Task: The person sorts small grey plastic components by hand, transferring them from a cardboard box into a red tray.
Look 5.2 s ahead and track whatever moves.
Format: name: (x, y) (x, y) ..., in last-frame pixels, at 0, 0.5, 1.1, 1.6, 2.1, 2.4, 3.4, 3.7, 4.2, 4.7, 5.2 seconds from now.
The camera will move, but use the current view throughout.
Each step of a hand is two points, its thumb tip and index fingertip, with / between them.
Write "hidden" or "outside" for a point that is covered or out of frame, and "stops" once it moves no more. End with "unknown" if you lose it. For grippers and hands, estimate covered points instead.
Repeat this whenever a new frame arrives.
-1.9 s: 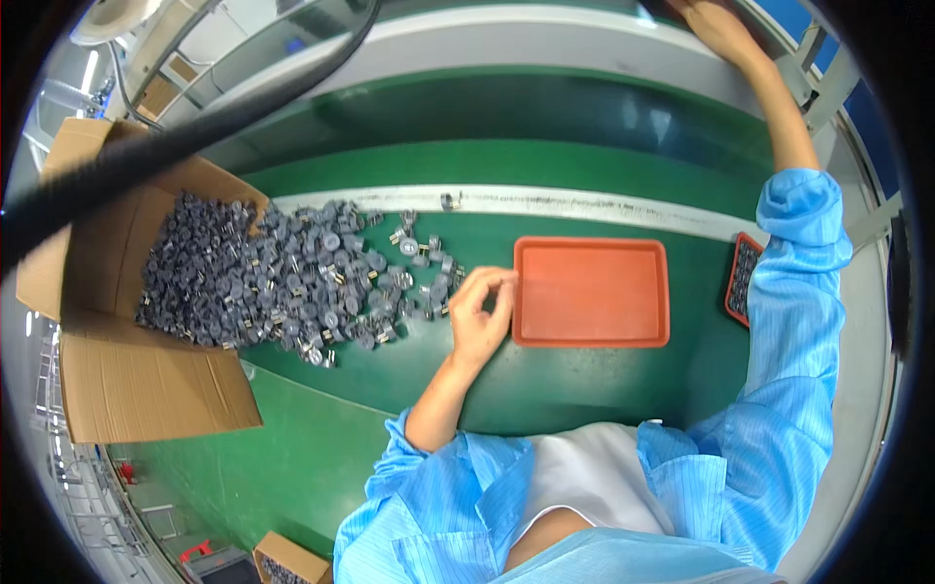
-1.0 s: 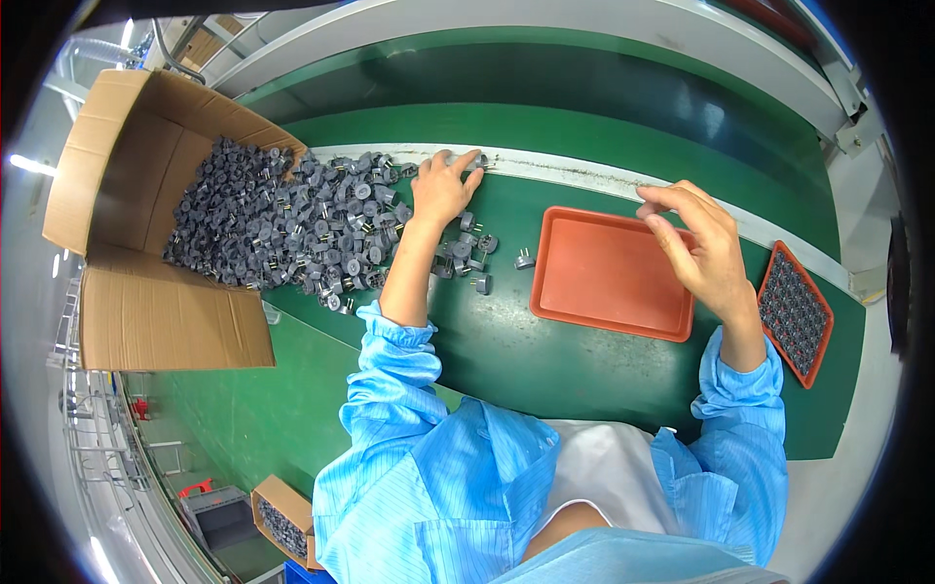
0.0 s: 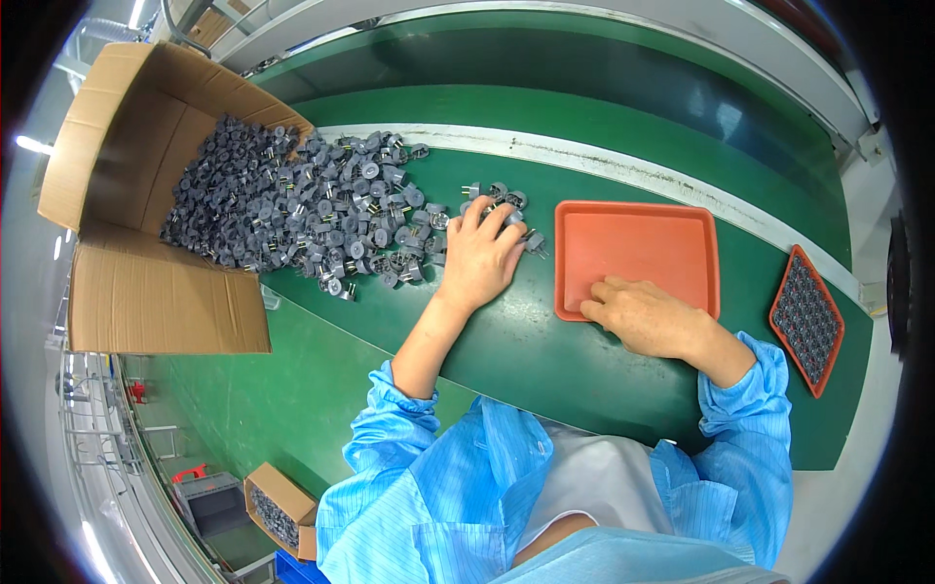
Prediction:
handful of grey components: (489, 219) (486, 210) (514, 232) (487, 238) (472, 212) (501, 210) (490, 224) stops
grey plastic component: hidden hidden (564, 230) (581, 238) (578, 232) (578, 233) (607, 223) (596, 221) stops
grey plastic component: hidden (521, 186) (521, 186) (521, 186) (521, 186) (521, 186) (521, 186) (521, 186) (521, 186) (539, 161) (624, 220)
grey plastic component: hidden hidden hidden (507, 183) (507, 183) (507, 183) (507, 183) (507, 183) (507, 183) (519, 163) (547, 205)
left hand: (522, 249)/(524, 230) (491, 212)/(495, 196) (489, 211)/(498, 196) (459, 216)/(477, 203) (492, 204)/(472, 190) (518, 223)/(513, 199) (582, 235)/(577, 216) (583, 229)/(574, 207) (560, 216)/(556, 198) (522, 170)/(521, 152) (580, 256)/(580, 242)
right hand: (613, 322)/(597, 311) (614, 319)/(600, 303) (570, 257)/(567, 223) (598, 223)/(598, 219) (595, 221)/(598, 218) (597, 221)/(598, 220) (611, 211)/(615, 208) (603, 216)/(610, 208) (572, 176)/(573, 168) (539, 167)/(540, 154) (633, 229)/(631, 212)

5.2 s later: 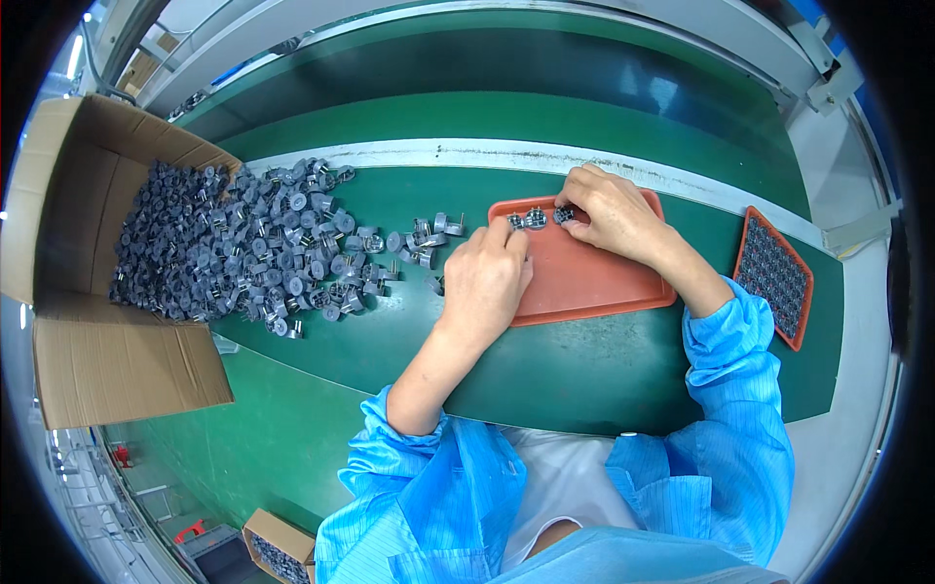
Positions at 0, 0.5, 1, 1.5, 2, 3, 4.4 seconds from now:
grey plastic component: (481, 212) (521, 262) (565, 235) (578, 214) stops
grey plastic component: (491, 301) (491, 301) (491, 301) (490, 304) (513, 302) hidden (599, 209)
grey plastic component: hidden hidden hidden hidden (486, 318) (519, 282) (524, 282)
left hand: (523, 258)/(521, 245) (541, 276)/(534, 242) (526, 307)/(486, 253) (493, 320)/(490, 282) (530, 315)/(509, 289) (552, 289)/(534, 268) (540, 301)/(534, 261)
right hand: (574, 221)/(570, 204) (547, 256)/(547, 233) (576, 225)/(576, 221) (585, 208)/(590, 204) (544, 299)/(531, 277) (587, 236)/(585, 221) (649, 192)/(649, 191)

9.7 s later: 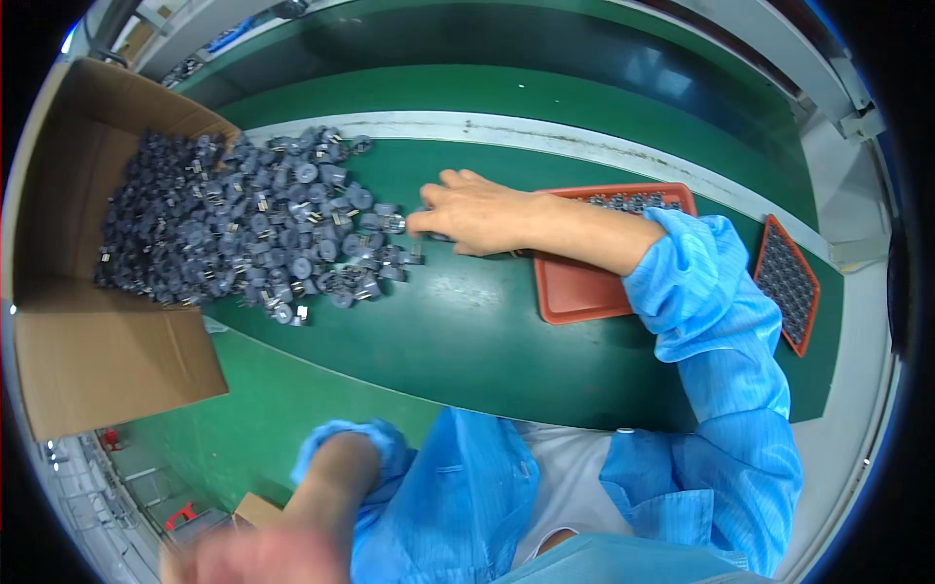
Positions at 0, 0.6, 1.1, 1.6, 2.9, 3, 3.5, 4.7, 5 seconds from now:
handful of grey components: (435, 228) (455, 213) (514, 280) (504, 313) (510, 303) (503, 305) (499, 304) (511, 308) (514, 314)
grey plastic component: hidden hidden hidden (564, 263) (575, 270) (571, 268) (551, 238) stops
right hand: (462, 248)/(409, 231) (531, 225)/(513, 195) (539, 262)/(515, 235) (566, 264)/(568, 254) (588, 269)/(578, 253) (578, 268)/(568, 250) (561, 230)/(566, 219) (569, 258)/(569, 253) (562, 255)/(561, 238)

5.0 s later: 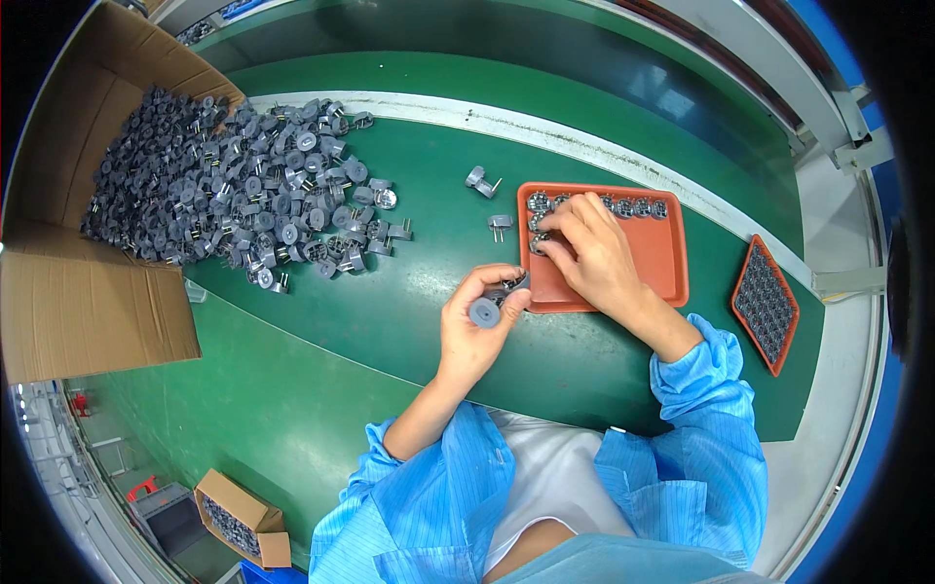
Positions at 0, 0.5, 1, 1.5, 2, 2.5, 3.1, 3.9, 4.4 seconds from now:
handful of grey components: (495, 301) (502, 313) (478, 290) (503, 296) (528, 334) (511, 306) (484, 285) hidden hidden
grey plastic component: (516, 283) (539, 293) (541, 276) (540, 267) stops
grey plastic component: hidden hidden hidden (504, 293) (547, 312) (534, 295) (544, 290) stops
grey plastic component: hidden hidden hidden hidden hidden hidden (481, 282) (536, 277) (570, 239)
grey plastic component: hidden hidden hidden hidden hidden hidden hidden (503, 301) (481, 284)
left hand: (524, 292)/(516, 271) (542, 312)/(529, 279) (507, 294)/(493, 267) (505, 290)/(521, 275) (529, 302)/(554, 304) (523, 298)/(528, 291) (483, 280)/(494, 256) (527, 301)/(510, 249) (503, 286)/(502, 255)
right hand: (548, 248)/(549, 230) (556, 300)/(556, 290) (559, 268)/(560, 261) (551, 278)/(550, 259) (541, 331)/(530, 307) (543, 310)/(545, 291) (563, 297)/(550, 284) (532, 295)/(529, 253) (577, 233)/(580, 227)

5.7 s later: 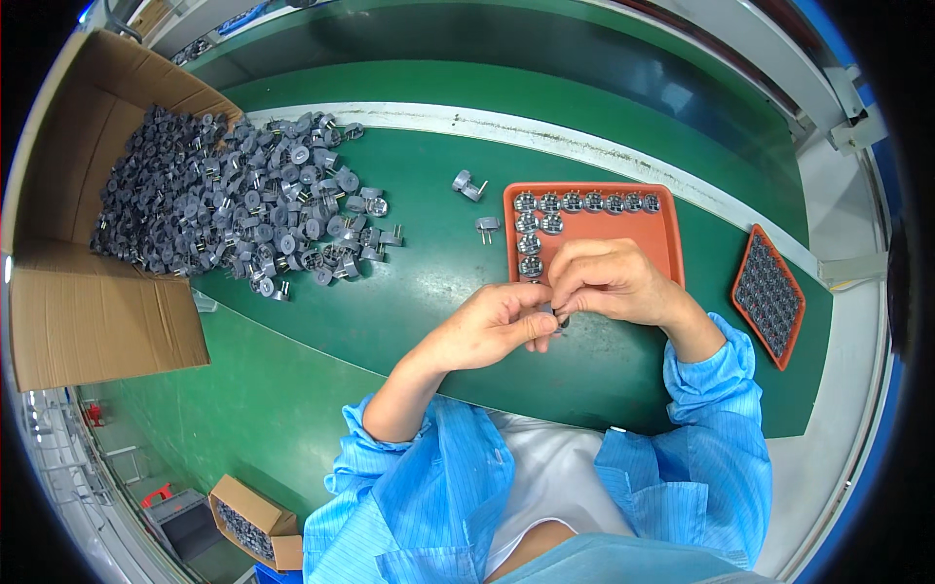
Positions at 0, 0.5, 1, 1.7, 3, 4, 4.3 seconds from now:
grey plastic component: (557, 317) (559, 247) stops
grey plastic component: hidden hidden (475, 219) (564, 256) (555, 266) stops
grey plastic component: hidden hidden hidden (498, 294) (583, 222) stops
grey plastic component: hidden hidden hidden (482, 276) (487, 282) (539, 298) (583, 243)
left hand: (550, 315)/(567, 306) (481, 227)/(489, 191) (484, 221)/(486, 215) (500, 278)/(504, 240) (503, 287)/(497, 260) (546, 299)/(537, 279) (454, 259)/(417, 218)
right hand: (563, 317)/(559, 298) (569, 244)/(573, 236) (562, 245)/(565, 227) (575, 252)/(565, 242) (594, 213)/(600, 209) (554, 283)/(561, 276) (599, 236)/(602, 230)

